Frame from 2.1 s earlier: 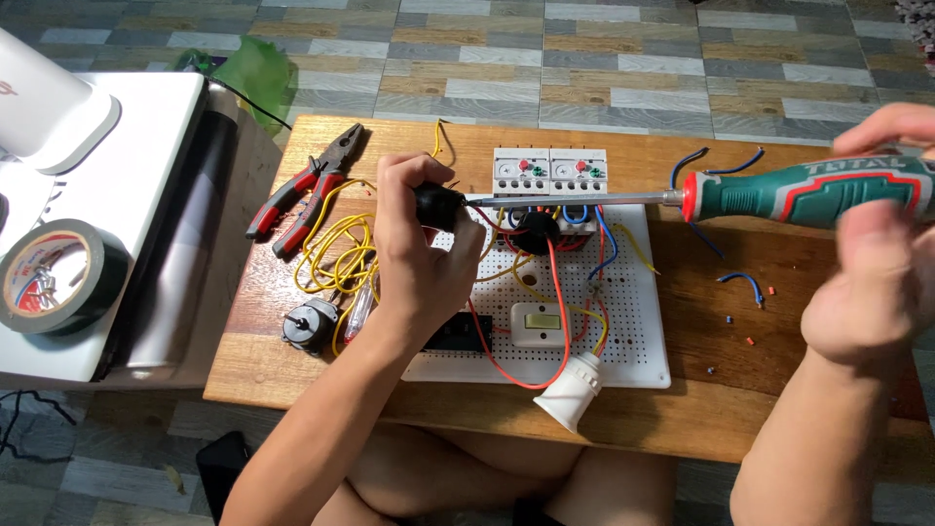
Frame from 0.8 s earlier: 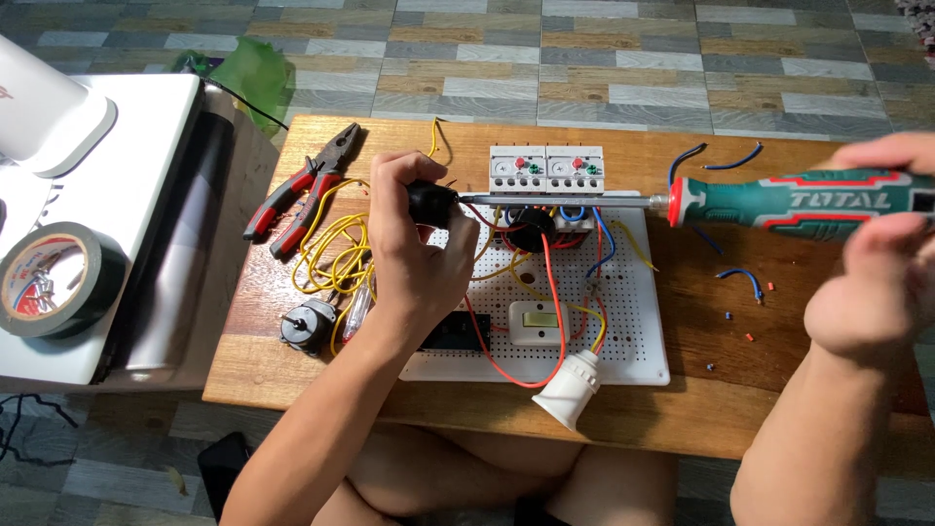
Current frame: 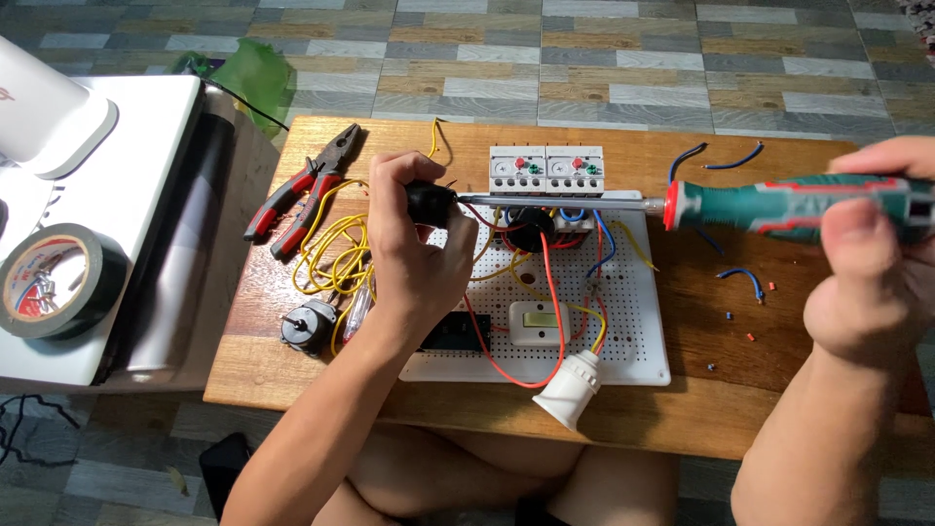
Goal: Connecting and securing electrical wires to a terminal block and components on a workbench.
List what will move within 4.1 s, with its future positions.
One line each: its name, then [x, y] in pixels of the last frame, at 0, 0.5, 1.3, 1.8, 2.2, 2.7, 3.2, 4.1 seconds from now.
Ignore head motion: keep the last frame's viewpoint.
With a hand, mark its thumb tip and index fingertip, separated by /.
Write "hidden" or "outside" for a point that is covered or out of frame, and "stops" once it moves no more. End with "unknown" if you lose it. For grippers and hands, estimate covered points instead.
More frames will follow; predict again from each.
left hand: [450, 213]/[438, 179] [451, 214]/[439, 181] [449, 213]/[438, 180] [447, 215]/[435, 181] [448, 215]/[437, 180] [450, 215]/[447, 192] stops
right hand: [853, 218]/[849, 168] [869, 219]/[856, 137] [856, 207]/[827, 175] [839, 235]/[832, 172] [834, 226]/[837, 163] [843, 217]/[856, 143] [856, 201]/[826, 168] [832, 197]/[842, 155]

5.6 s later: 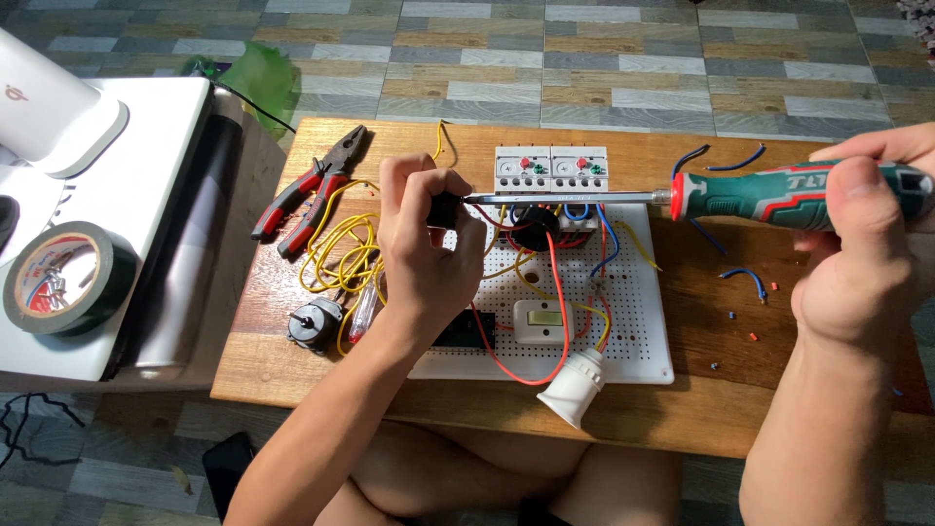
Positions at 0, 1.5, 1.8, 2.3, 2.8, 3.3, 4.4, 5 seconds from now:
green and red screwdriver: [723, 197] [758, 232] [713, 283] stops
black lamp socket body: [443, 210] [441, 207] [440, 211] [437, 207] [434, 187] [433, 226] [451, 233] [449, 236]
black lamp socket cap: [535, 228] [535, 228] [535, 228] [535, 228] [534, 222] [513, 228] stops
long red wire: [535, 381] [535, 381] [535, 381] [535, 381] [535, 381] [535, 381] [486, 351] [495, 354]
left hand: [458, 215]/[464, 194] [461, 222]/[455, 177] [461, 227]/[455, 183] [453, 223]/[464, 162] [473, 189]/[446, 160] [485, 246]/[474, 212] [524, 251]/[515, 203] [520, 248]/[513, 205]
right hand: [854, 170]/[833, 161] [787, 269]/[833, 260] [707, 333]/[760, 316] [666, 290]/[681, 271] [548, 236]/[514, 207] [505, 246]/[507, 193] [551, 220]/[534, 222] [546, 211]/[535, 211]

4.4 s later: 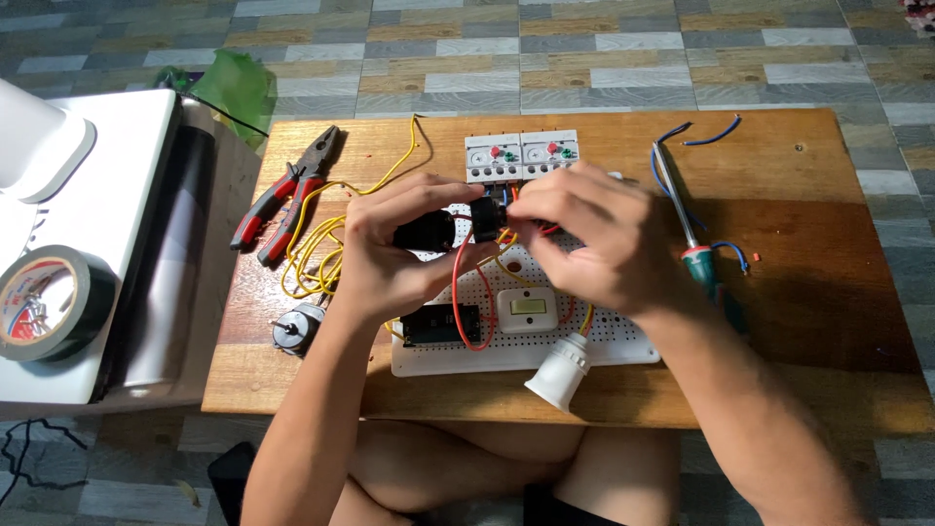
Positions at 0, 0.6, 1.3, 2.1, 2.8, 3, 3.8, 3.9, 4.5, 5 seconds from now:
black lamp socket cap: [488, 219] [484, 219] [484, 223] [466, 213] [467, 214] [473, 217] [482, 209] [481, 208] [481, 209] [483, 222]
long red wire: [473, 346] [481, 349] [474, 348] [554, 157] [573, 147] [541, 163] [530, 182] [518, 191] [511, 229] [520, 230]
left hand: [501, 244]/[487, 196] [496, 241]/[484, 199] [497, 244]/[489, 202] [486, 235]/[466, 194] [486, 237]/[464, 198] [490, 242]/[473, 201] [484, 232]/[479, 191] [485, 234]/[479, 187] [515, 263]/[482, 178] [485, 232]/[477, 202]
right hand: [526, 210]/[507, 215] [520, 202]/[507, 203] [523, 203]/[507, 186] [575, 155]/[556, 133] [587, 140]/[588, 161] [565, 161]/[541, 136] [544, 160]/[530, 169] [552, 169]/[510, 170] [526, 187]/[509, 200] [508, 196]/[511, 209]

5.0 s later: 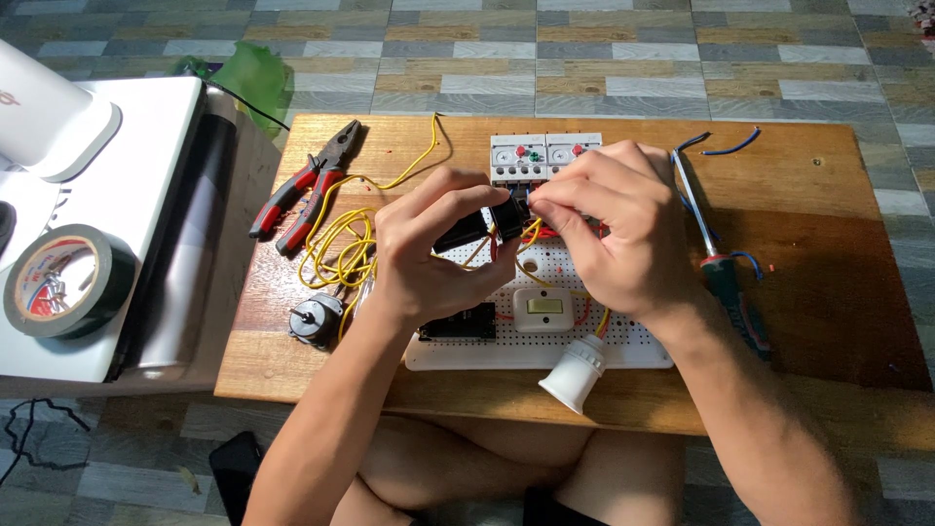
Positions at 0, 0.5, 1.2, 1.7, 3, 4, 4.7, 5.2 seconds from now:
black lamp socket body: [462, 231] [465, 234] [478, 224] [488, 197] [493, 212] stops
black lamp socket cap: [510, 219] [509, 222] [522, 214] [544, 195] [546, 209] stops
long red wire: [546, 228] [554, 183] [653, 200] stops
left hand: [510, 229]/[506, 198] [514, 232]/[508, 205] [527, 253]/[510, 178] [501, 234]/[481, 172] [508, 240]/[498, 195] [510, 244]/[498, 216] [506, 238]/[498, 204] [511, 245]/[509, 202]
right hand: [536, 195]/[537, 208] [572, 162]/[571, 183] [507, 232]/[510, 186] [530, 213]/[538, 172] [529, 241]/[536, 184] [521, 238]/[532, 198] [525, 242]/[541, 191] [537, 250]/[541, 193]

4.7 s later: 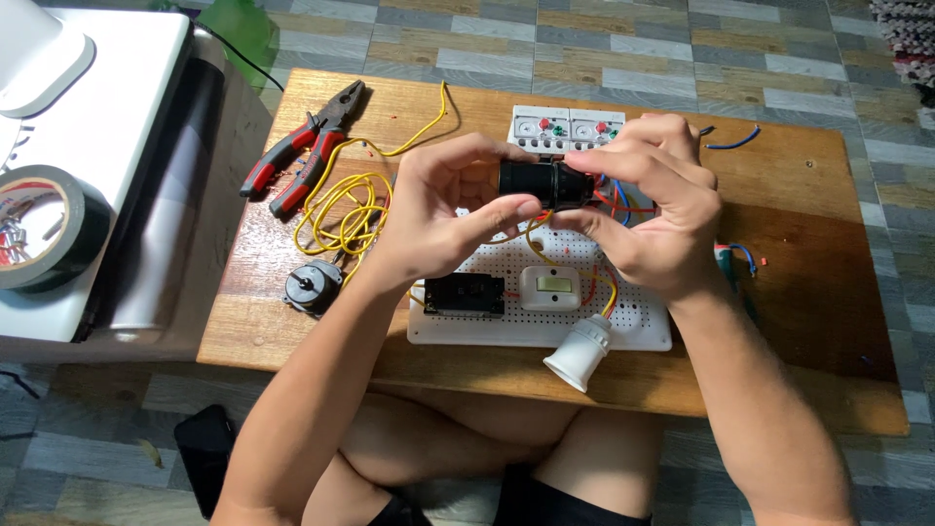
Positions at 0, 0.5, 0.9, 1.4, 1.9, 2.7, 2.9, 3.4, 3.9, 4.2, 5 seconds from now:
black lamp socket body: [526, 181] [529, 184] [522, 175] [523, 173] [530, 178] [531, 177] [537, 181] [529, 173] [532, 175] [531, 181] [449, 235]
black lamp socket cap: [573, 184] [577, 185] [570, 179] [571, 174] [575, 179] [576, 178] [583, 183] [575, 177] [576, 180] [577, 185] [485, 226]
left hand: [535, 207]/[527, 173] [541, 215]/[539, 171] [536, 203]/[530, 164] [539, 203]/[534, 157] [544, 209]/[540, 158] [545, 206]/[540, 159] [549, 210]/[548, 161] [548, 207]/[541, 158] [547, 205]/[543, 159] [546, 210]/[538, 167] [451, 251]/[449, 224]
right hand: [552, 213]/[573, 162] [567, 221]/[570, 165] [555, 208]/[567, 158] [572, 202]/[575, 157] [570, 212]/[567, 165] [571, 212]/[572, 164] [589, 209]/[568, 166] [562, 220]/[569, 146] [558, 222]/[566, 166] [549, 211]/[569, 156] [618, 182]/[628, 177]

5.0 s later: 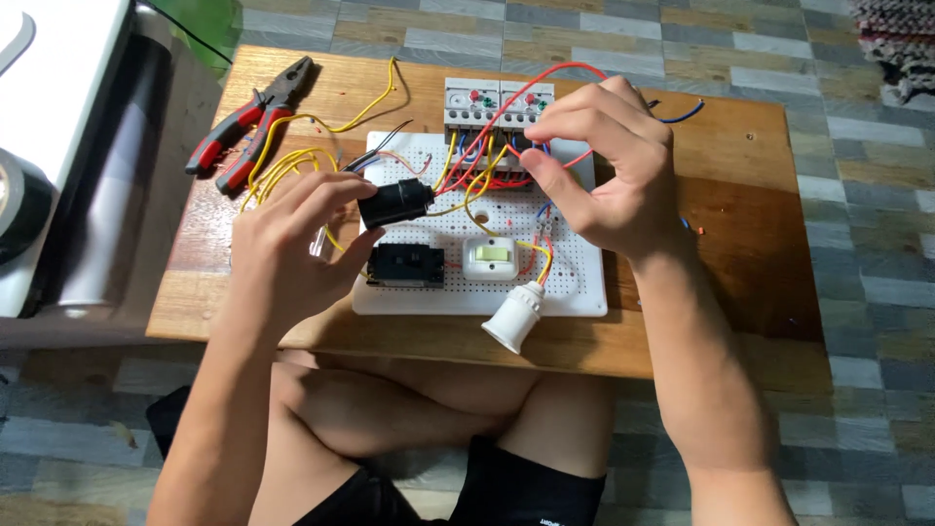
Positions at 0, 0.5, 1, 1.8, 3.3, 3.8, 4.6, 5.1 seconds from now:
black lamp socket body: [381, 206] [412, 220] stops
black lamp socket cap: [416, 197] [446, 210] stops
left hand: [378, 220]/[372, 193] [312, 356]/[312, 352] [312, 476]/[312, 443] [210, 456]/[178, 449] [268, 432]/[206, 407] [280, 422]/[212, 393] stops
right hand: [522, 147]/[532, 143] [508, 254]/[485, 259] [508, 256]/[500, 262] [511, 252]/[504, 255] [505, 263]/[512, 268] [508, 254]/[487, 260] [515, 257]/[510, 266] [499, 264]/[476, 265]

